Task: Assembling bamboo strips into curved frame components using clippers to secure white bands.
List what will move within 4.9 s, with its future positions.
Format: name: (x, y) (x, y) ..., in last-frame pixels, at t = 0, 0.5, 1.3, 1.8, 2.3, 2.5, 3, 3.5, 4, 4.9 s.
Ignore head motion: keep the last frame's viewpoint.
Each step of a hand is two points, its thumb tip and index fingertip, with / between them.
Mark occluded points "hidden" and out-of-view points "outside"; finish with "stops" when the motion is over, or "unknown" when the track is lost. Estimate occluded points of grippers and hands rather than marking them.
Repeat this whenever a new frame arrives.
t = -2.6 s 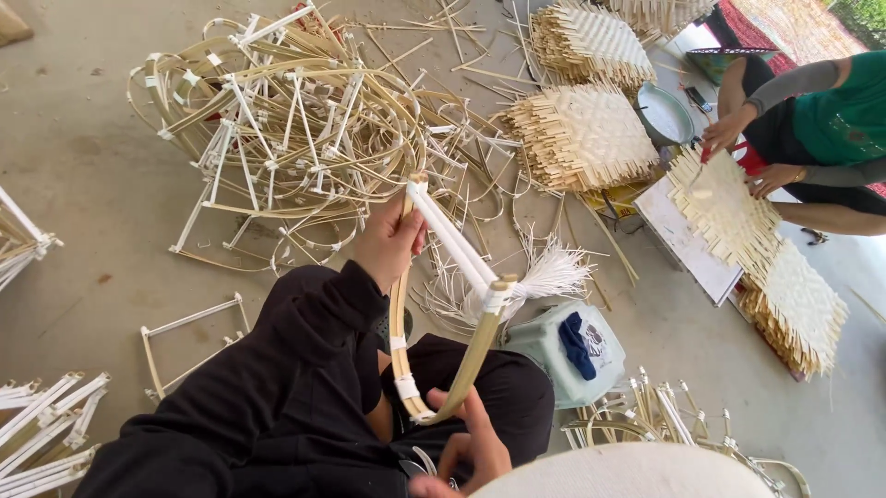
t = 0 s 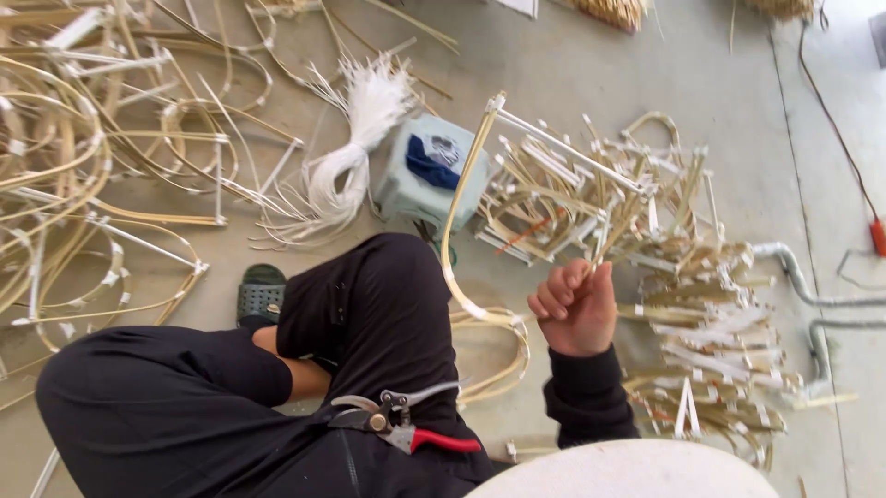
U-shaped bamboo frame with white crossbar: (533, 214) (386, 174) (382, 213) (368, 269) (349, 324) (337, 323) (318, 353) (186, 450) (184, 449) outside
right hand: (613, 263)/(580, 286) (481, 216)/(453, 255) (474, 282)/(442, 319) (435, 295)/(425, 296) (411, 331)/(410, 338) (403, 337)/(406, 341) (398, 386)/(389, 364) (459, 435)/(460, 374) (442, 428)/(447, 379) (358, 478)/(388, 496)

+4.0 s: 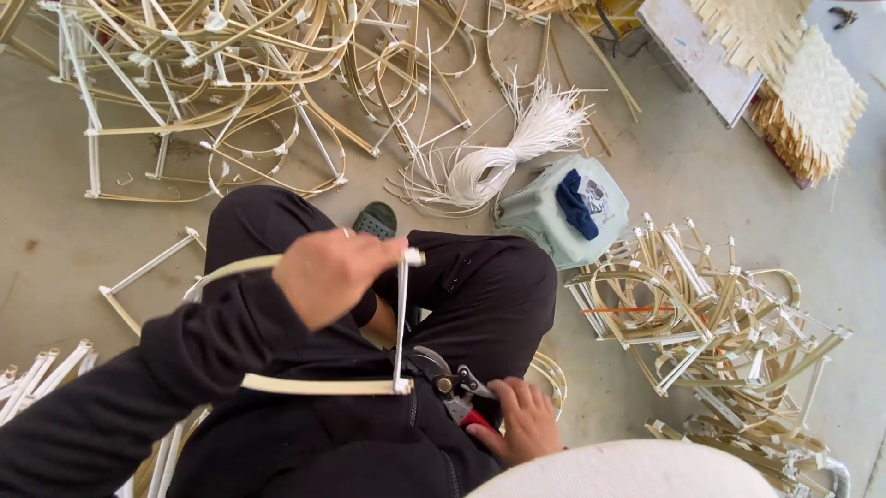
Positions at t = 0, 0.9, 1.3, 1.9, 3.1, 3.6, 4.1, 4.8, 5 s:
U-shaped bamboo frame with white crossbar: (305, 325) (302, 388) (283, 354) (402, 391) (435, 433) (405, 431) (424, 429) (348, 324) (323, 376)
red-handled pruning shears: (457, 391) (457, 391) (448, 373) (478, 388) (486, 383) (478, 383) (479, 391) (482, 306) (453, 302)
left hand: (384, 268)/(405, 249) (409, 422)/(402, 407) (390, 372)/(405, 340) (405, 298)/(427, 289) (444, 341)/(458, 344) (443, 347)/(457, 354) (442, 356)/(455, 361) (348, 239)/(363, 209) (337, 313)/(362, 289)
right hand: (480, 418)/(503, 377) (431, 423)/(446, 453) (459, 400)/(451, 374) (485, 447)/(484, 416) (494, 445)/(495, 362) (483, 443)/(480, 361) (474, 434)/(471, 373) (443, 356)/(444, 317) (420, 344)/(427, 310)

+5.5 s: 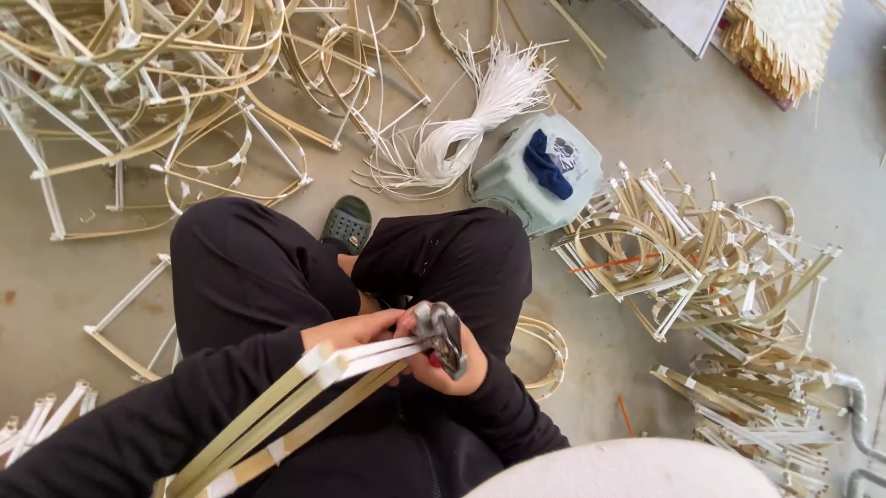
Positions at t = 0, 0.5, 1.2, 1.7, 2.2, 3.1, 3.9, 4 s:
U-shaped bamboo frame with white crossbar: (298, 408) (412, 403) (400, 405) (445, 413) (444, 416) (443, 237) (435, 197) (438, 201)
red-handled pruning shears: (442, 340) (479, 343) (488, 339) (469, 366) (464, 366) (440, 382) stops
dark blue cloth: (545, 165) (545, 165) (545, 165) (545, 165) (545, 165) (545, 165) (465, 160) (406, 203)
left hand: (392, 352)/(416, 333) (398, 310)/(410, 312) (400, 314)/(425, 295) (424, 328)/(441, 326) (425, 331)/(438, 329) (384, 187)/(379, 151) (385, 266)/(392, 231) (386, 270)/(394, 236)
right hand: (416, 359)/(417, 327) (468, 384)/(471, 345) (473, 397)/(471, 339) (468, 427)/(466, 343) (457, 402)/(460, 343) (472, 337)/(467, 316) (494, 190)/(489, 178) (451, 215)/(441, 200)

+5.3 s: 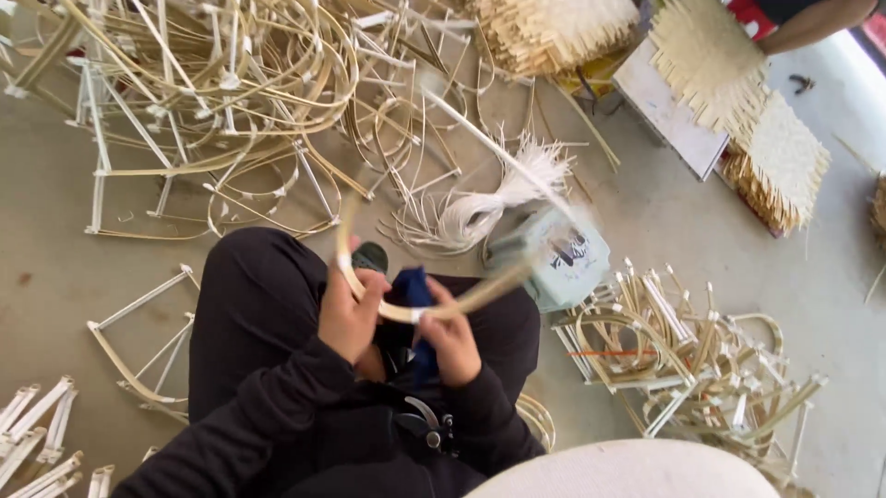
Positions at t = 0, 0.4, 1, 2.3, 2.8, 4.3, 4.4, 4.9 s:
U-shaped bamboo frame with white crossbar: (450, 221) (418, 388) (477, 405) (419, 300) (377, 250) (379, 216) (378, 276) (409, 328)
dark blue cloth: (414, 304) (450, 269) (414, 308) (383, 313) (384, 315) (550, 221) (545, 227) (545, 227)
left hand: (375, 290)/(362, 254) (386, 349)/(411, 350) (386, 374)/(407, 329) (375, 357)/(390, 347) (374, 364)/(386, 340) (269, 181)/(283, 163) (278, 191)/(297, 181) (310, 228)/(318, 249)
right hand: (413, 339)/(414, 296) (446, 303)/(438, 285) (415, 345)/(401, 319) (415, 351)/(390, 329) (416, 333)/(394, 305) (594, 233)/(595, 202) (579, 237)/(575, 204) (516, 270)/(496, 270)

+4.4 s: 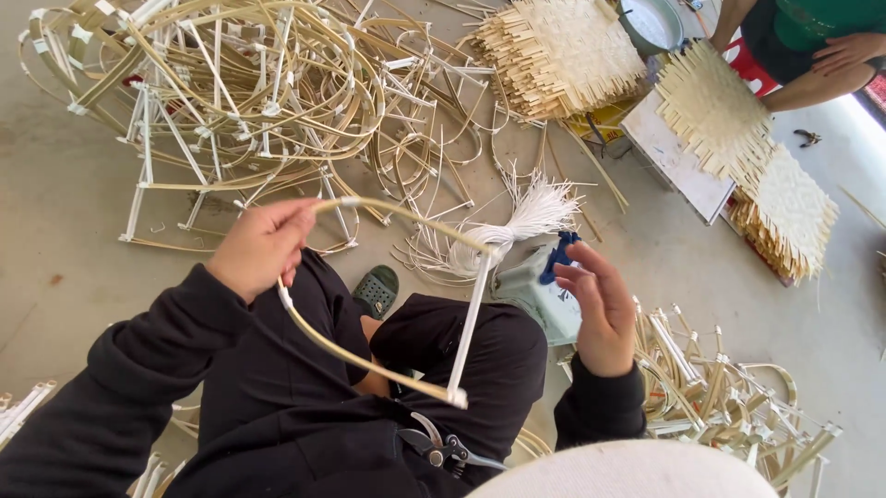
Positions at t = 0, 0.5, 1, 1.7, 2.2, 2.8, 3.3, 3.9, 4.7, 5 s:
U-shaped bamboo frame with white crossbar: (388, 297) (411, 350) (388, 295) (394, 395) (401, 395) (437, 366) (430, 305) (413, 247) (397, 223) outside
left hand: (305, 208)/(322, 201) (331, 245)/(335, 265) (339, 277)/(373, 254) (384, 385)/(369, 392) (399, 385)/(389, 392) (400, 361)/(417, 330) (377, 318)/(381, 308) (353, 258)/(364, 249) (332, 248)/(340, 239) (348, 267)/(332, 228)
right hand: (582, 277)/(580, 246) (520, 304)/(500, 303) (476, 328)/(466, 305) (411, 406)/(403, 411) (392, 409)/(399, 378) (494, 388)/(489, 356) (524, 348)/(534, 309) (483, 333)/(470, 310) (519, 332)/(516, 305) (530, 329)/(525, 310)

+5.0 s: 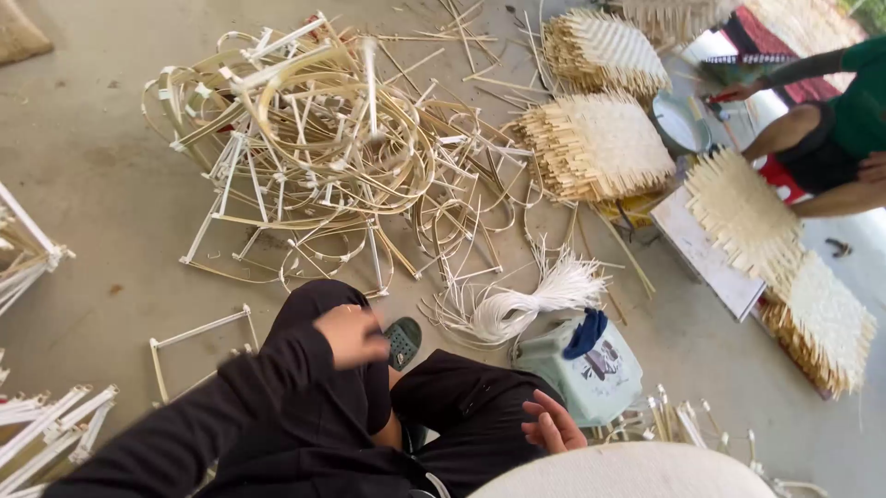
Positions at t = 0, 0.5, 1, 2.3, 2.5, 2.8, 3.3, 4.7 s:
U-shaped bamboo frame with white crossbar: outside outside outside (476, 417) (467, 421) (485, 432) (514, 439) (453, 449)
left hand: (385, 328)/(374, 291) (339, 414)/(359, 365) (277, 394)/(288, 359) (439, 379)/(451, 366) (431, 383)/(445, 374) (440, 414)/(448, 413) (441, 408)/(451, 417) (416, 388)/(418, 359)
right hand: (549, 415)/(545, 394) outside outside outside/(535, 488) outside outside/(506, 493) outside outside/(506, 476)

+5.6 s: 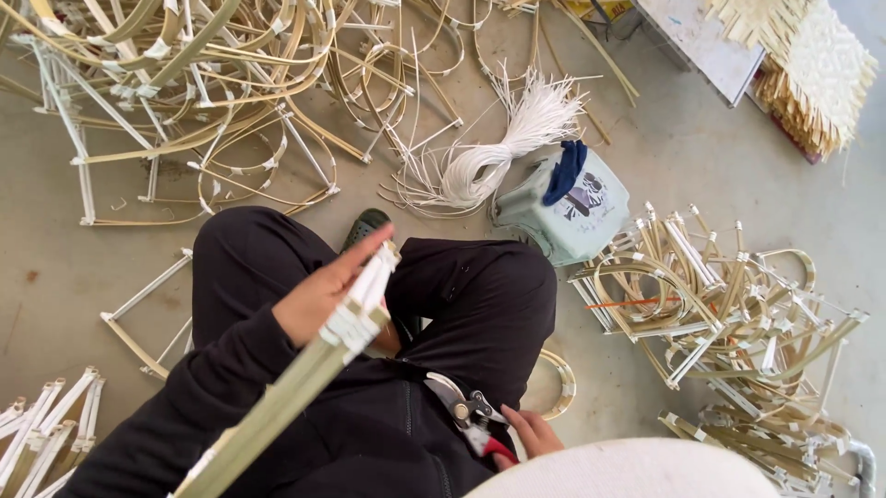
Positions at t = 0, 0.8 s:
U-shaped bamboo frame with white crossbar: (298, 380) (455, 430)
red-handled pruning shears: (473, 419) (501, 392)
left hand: (381, 295)/(387, 231) (442, 352)/(453, 353)
right hand: (496, 457)/(513, 404) (478, 462)/(475, 379)

